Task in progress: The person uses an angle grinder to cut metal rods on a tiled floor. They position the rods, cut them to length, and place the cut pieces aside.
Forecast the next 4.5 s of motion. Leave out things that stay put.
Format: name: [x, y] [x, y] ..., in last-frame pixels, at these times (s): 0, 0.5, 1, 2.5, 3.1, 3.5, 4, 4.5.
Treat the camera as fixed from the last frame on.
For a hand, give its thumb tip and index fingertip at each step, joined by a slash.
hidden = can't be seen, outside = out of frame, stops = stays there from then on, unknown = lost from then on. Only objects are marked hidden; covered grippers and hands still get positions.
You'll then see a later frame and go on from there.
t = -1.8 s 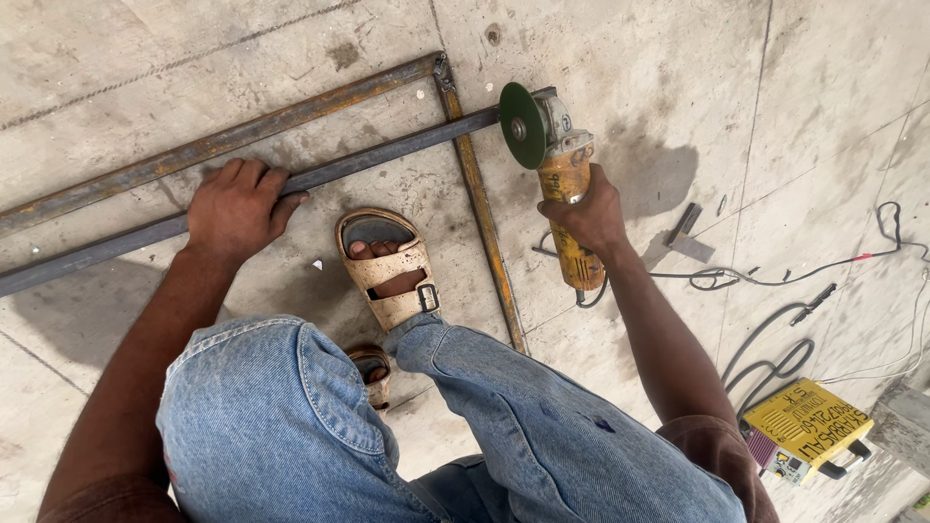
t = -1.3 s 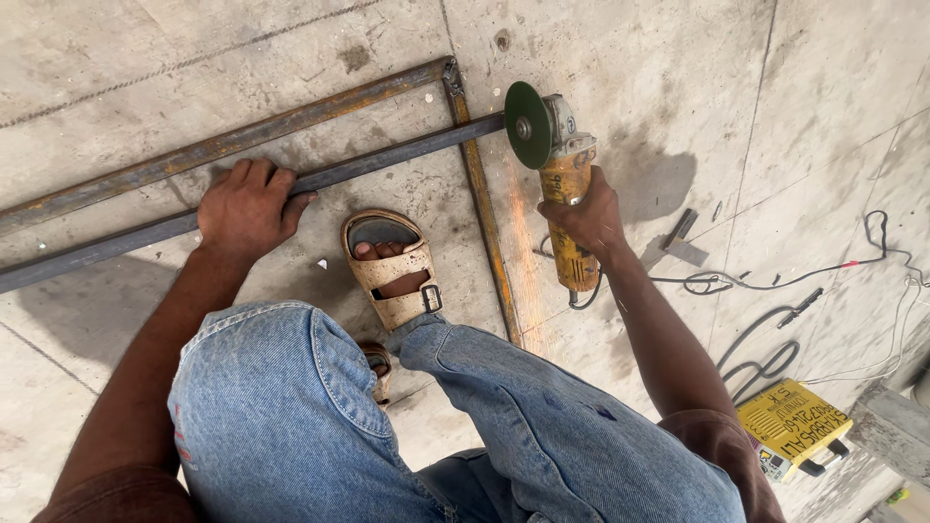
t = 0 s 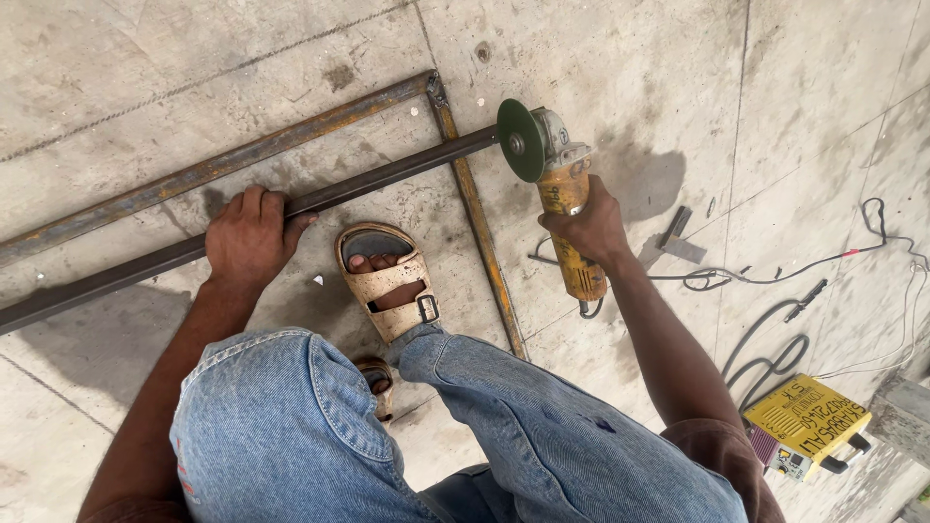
left hand: [313, 220]/[279, 208] [314, 224]/[281, 213] [314, 225]/[281, 212] [317, 224]/[282, 214] [315, 224]/[281, 212] [325, 224]/[296, 211] [327, 229]/[294, 220] [329, 230]/[295, 221]

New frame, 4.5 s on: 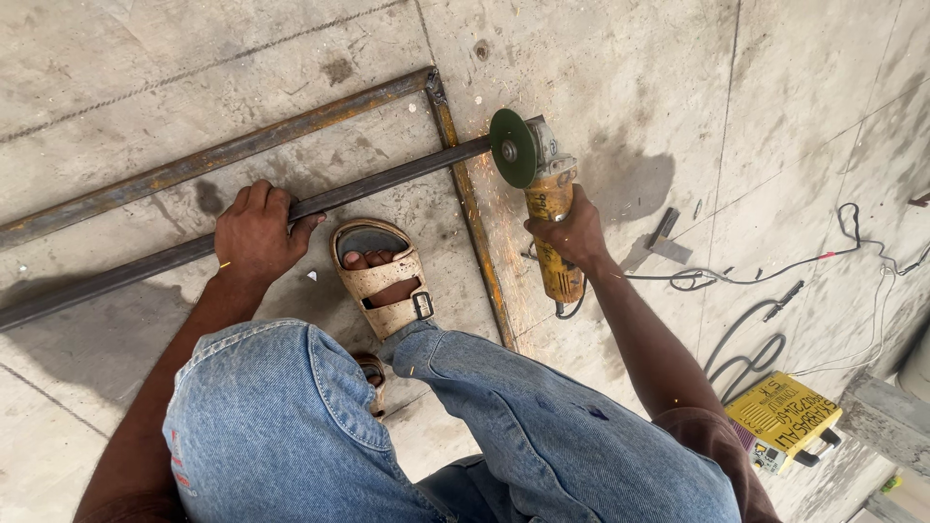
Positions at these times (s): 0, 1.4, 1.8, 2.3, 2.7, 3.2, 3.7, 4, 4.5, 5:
yellow angle grinder with green disc: [548, 199] [544, 204] [551, 204] [545, 206] [537, 210] [536, 202] [534, 213] [536, 215] [528, 200] [534, 214]
dark square metal tube: [264, 225] [262, 227] [258, 233] [265, 229] [249, 238] [248, 239] [244, 239] [237, 237] [234, 239] [229, 228]
left hand: [320, 222]/[285, 213] [317, 224]/[284, 213] [308, 225]/[280, 212] [325, 226]/[292, 213] [326, 228]/[292, 213] [324, 226]/[291, 214] [325, 221]/[293, 212] [319, 215]/[290, 204] [322, 216]/[295, 202] [304, 201]/[285, 193]

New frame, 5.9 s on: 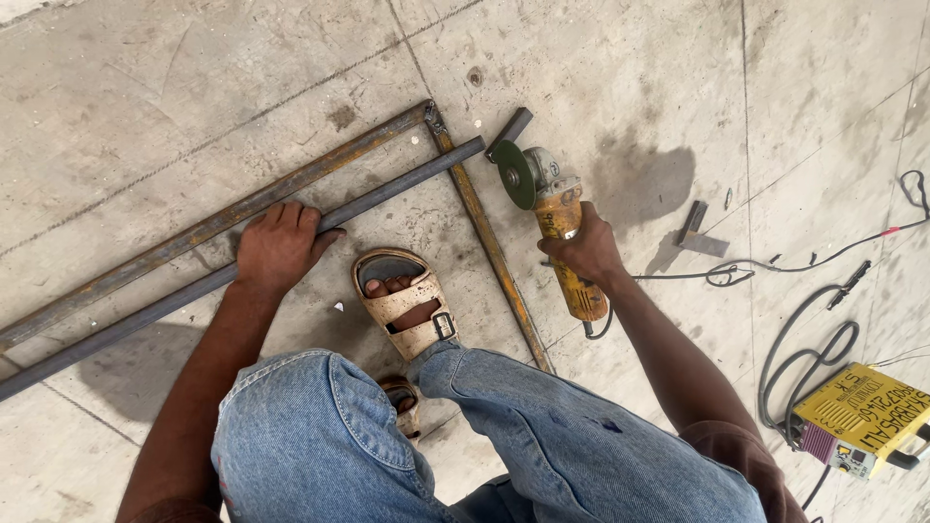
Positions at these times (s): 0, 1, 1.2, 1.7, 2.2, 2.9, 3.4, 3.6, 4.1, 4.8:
yellow angle grinder with green disc: [557, 218] [543, 211] [543, 210] [532, 196] [678, 239] [668, 306] [673, 300] [666, 297] [676, 256] [697, 287]
dark square metal tube: [259, 259] [255, 244] [247, 245] [249, 245] [246, 236] [253, 276] [246, 246] [196, 312] [257, 239] [242, 236]
left hand: [337, 234]/[306, 216] [329, 224]/[305, 203] [324, 213]/[297, 208] [323, 210]/[300, 209] [314, 213]/[292, 214] [314, 274]/[291, 266] [310, 249]/[278, 241] [301, 282]/[264, 265] [257, 270]/[244, 257] [253, 269]/[225, 257]
right hand: [541, 245]/[567, 216] [529, 237]/[559, 209] [528, 235]/[557, 206] [520, 224]/[550, 193] [654, 266]/[670, 242] [650, 323]/[659, 295] [650, 318]/[662, 291] [651, 312]/[662, 283] [675, 284]/[684, 251] [691, 297]/[701, 267]

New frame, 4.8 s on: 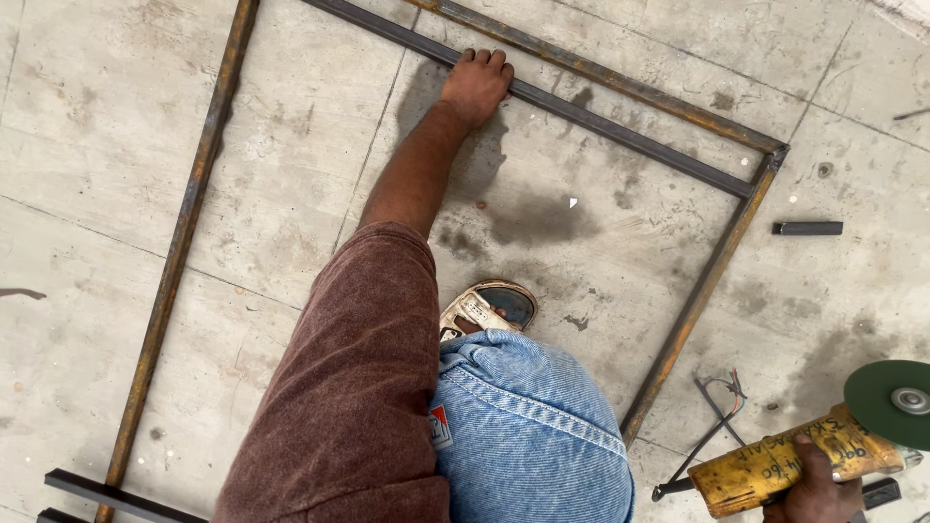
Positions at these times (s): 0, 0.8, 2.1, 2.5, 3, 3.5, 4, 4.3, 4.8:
yellow angle grinder with green disc: [814, 447] [833, 477] [844, 470] [792, 399] [776, 459] outside outside outside [779, 405]
dark square metal tube: [506, 84] [522, 85] [538, 86] [542, 117] stops
left hand: [503, 97]/[501, 71] [449, 68]/[438, 49] [460, 66]/[449, 33] [411, 36]/outside outside [667, 413]/[715, 416] [702, 426]/[719, 420] [703, 418]/[726, 417] unknown
right hand: [805, 447]/[830, 437] [756, 452]/[779, 446] [746, 431]/[770, 425] [747, 389]/[767, 377] [755, 451]/[772, 448] [787, 370]/[766, 351] [793, 399]/[769, 380] [782, 394]/[756, 372] [733, 389]/[704, 378]

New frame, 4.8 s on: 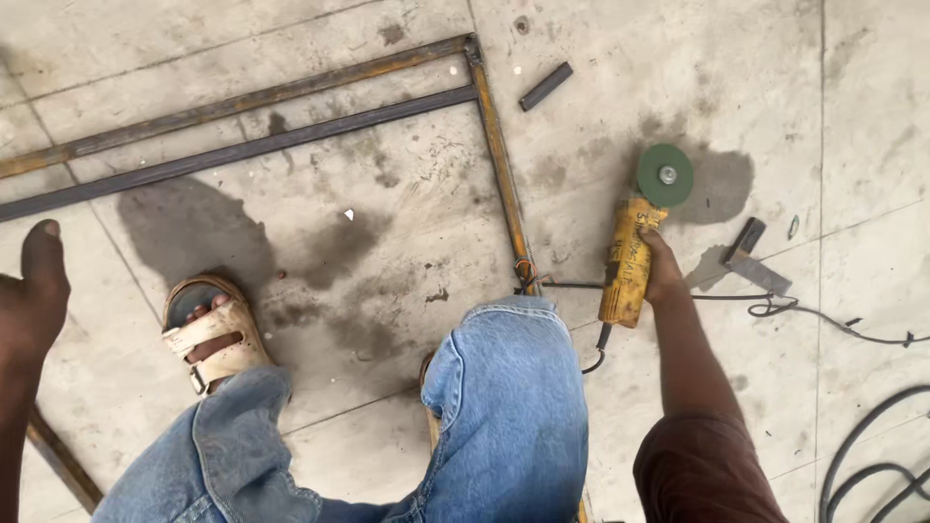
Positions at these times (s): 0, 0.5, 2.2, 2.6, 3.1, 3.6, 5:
yellow angle grinder with green disc: [641, 232] [633, 241] hidden hidden [659, 217] stops
dark square metal tube: hidden hidden outside [184, 319] [222, 263] [206, 211] [209, 220]
right hand: [640, 226]/[617, 230] [607, 251]/[642, 265] [332, 249]/[272, 206] [440, 145]/[447, 131] [502, 175]/[515, 148] [502, 143]/[515, 98] [605, 211]/[636, 180]

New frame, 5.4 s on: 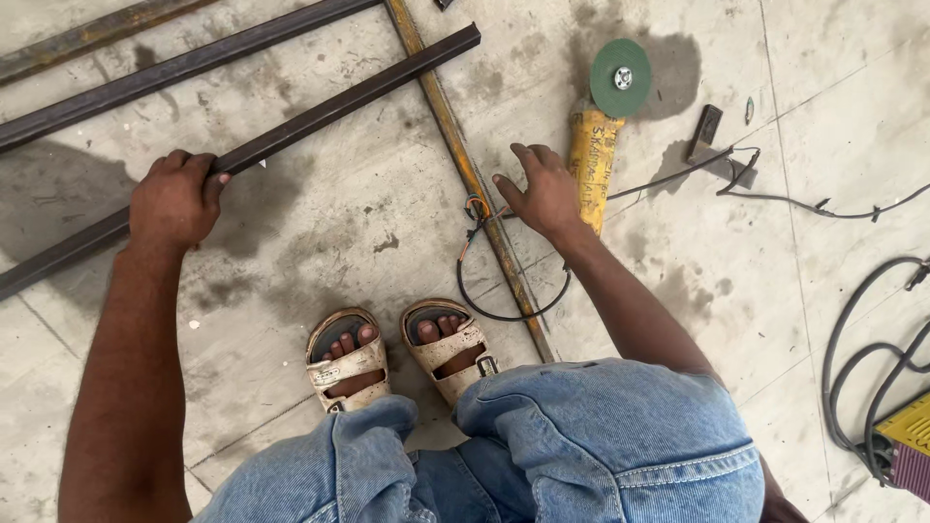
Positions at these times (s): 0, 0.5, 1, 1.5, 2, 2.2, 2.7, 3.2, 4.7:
yellow angle grinder with green disc: [600, 134] [593, 144] [574, 129] [593, 139] [605, 159] [596, 173] [564, 162] [611, 170] [591, 172]
dark square metal tube: [218, 170] [225, 203] [279, 194] [279, 194] [296, 221] [292, 208] [413, 183] [413, 183] [273, 164]
left hand: [230, 173]/[216, 162] [219, 211]/[203, 195] [493, 274]/[481, 184] [512, 263]/[488, 193] [348, 219]/[319, 181] [290, 214]/[275, 203] [333, 190]/[319, 175] [337, 196]/[322, 177] [292, 180]/[268, 163]
right hand: [499, 180]/[517, 144] [566, 170]/[617, 152] [548, 141]/[546, 132] [576, 138]/[541, 122] [580, 179]/[604, 141] [580, 202]/[607, 158] [530, 197]/[550, 163] [581, 204]/[617, 163] [574, 200]/[608, 167]

